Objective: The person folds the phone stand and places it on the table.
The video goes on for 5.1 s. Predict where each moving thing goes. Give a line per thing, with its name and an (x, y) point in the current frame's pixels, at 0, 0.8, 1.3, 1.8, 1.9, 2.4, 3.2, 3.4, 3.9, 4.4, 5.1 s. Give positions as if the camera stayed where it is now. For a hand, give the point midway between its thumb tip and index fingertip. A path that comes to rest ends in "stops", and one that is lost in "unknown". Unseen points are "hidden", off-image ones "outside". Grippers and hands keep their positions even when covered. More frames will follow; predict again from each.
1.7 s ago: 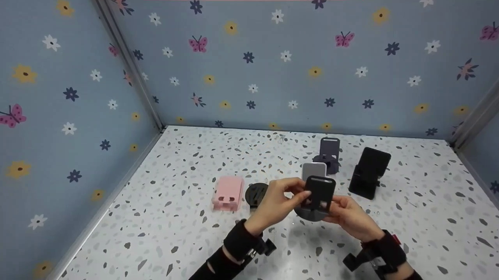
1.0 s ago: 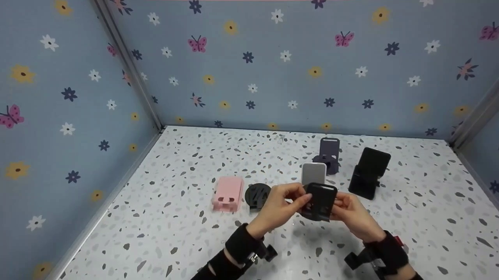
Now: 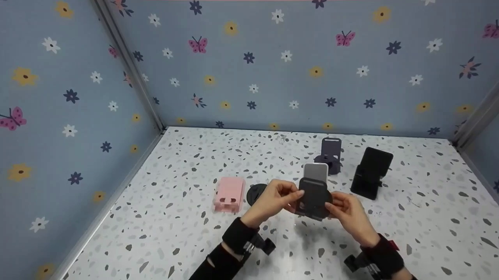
left hand: (297, 194) (296, 199) (297, 202) (302, 202) (302, 200) (309, 191) (309, 198) stops
right hand: (317, 198) (322, 193) (322, 193) (323, 191) (324, 190) (324, 190) (320, 194) (319, 191) (317, 191) (316, 194) (316, 196)

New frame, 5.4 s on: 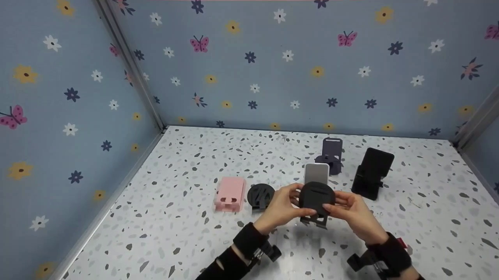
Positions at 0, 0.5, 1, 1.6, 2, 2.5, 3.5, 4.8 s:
dark gray round-base phone stand: (316, 202) (316, 202) (313, 198) (261, 181) (218, 173) (200, 190) (201, 194) (199, 196)
left hand: (307, 198) (307, 200) (301, 193) (249, 171) (206, 163) (189, 180) (188, 187) (273, 184)
right hand: (317, 196) (317, 197) (320, 191) (325, 191) (327, 202) (331, 205) (328, 204) (324, 179)

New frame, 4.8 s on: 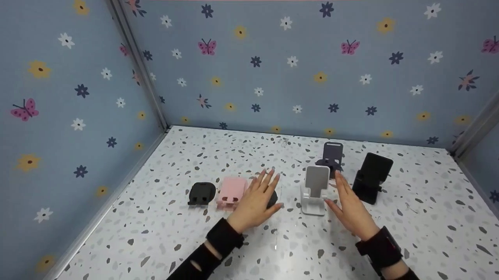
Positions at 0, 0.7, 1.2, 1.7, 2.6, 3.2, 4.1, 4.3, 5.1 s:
left hand: (275, 185) (296, 191) (292, 191) (292, 189) (292, 189) (297, 197) stops
right hand: (325, 182) (318, 179) (314, 180) (314, 179) (314, 173) (308, 176) (305, 172) (306, 172) (309, 169)

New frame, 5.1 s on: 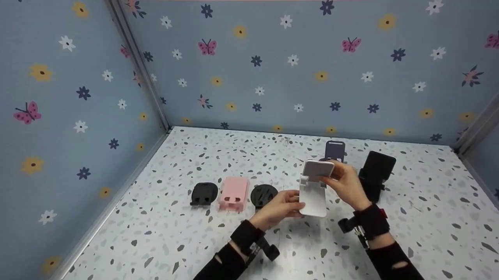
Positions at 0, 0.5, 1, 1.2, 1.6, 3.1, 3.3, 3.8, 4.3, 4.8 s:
white phone stand: (314, 187) (314, 189) (312, 191) (312, 191) (311, 191) (310, 190) (310, 191) (311, 196) (306, 195) (298, 197)
left hand: (301, 196) (302, 195) (298, 190) (295, 184) (299, 188) (296, 191) (297, 193) (297, 198) (273, 173) (274, 186)
right hand: (311, 169) (310, 171) (306, 177) (306, 179) (305, 182) (314, 193) (313, 194) (309, 195) (303, 196) (297, 197)

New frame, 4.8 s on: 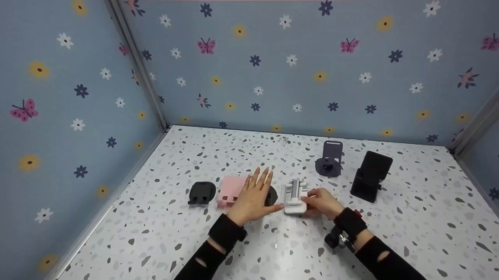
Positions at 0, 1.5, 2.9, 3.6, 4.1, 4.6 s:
left hand: (272, 185) (278, 190) (296, 188) stops
right hand: (295, 196) (299, 198) (324, 167) (334, 157) (329, 162) (327, 164)

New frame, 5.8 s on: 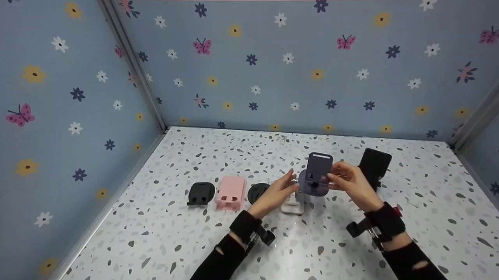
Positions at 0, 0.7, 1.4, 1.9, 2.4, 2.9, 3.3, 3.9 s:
purple round-base phone stand: (316, 174) (313, 185) (313, 190) (312, 190) (312, 187) (313, 188) (314, 191) (313, 186)
left hand: (290, 173) (294, 185) (293, 192) (292, 191) (292, 185) (293, 179) stops
right hand: (321, 171) (318, 182) (319, 186) (319, 188) (320, 188) (319, 192) (318, 195) (322, 184)

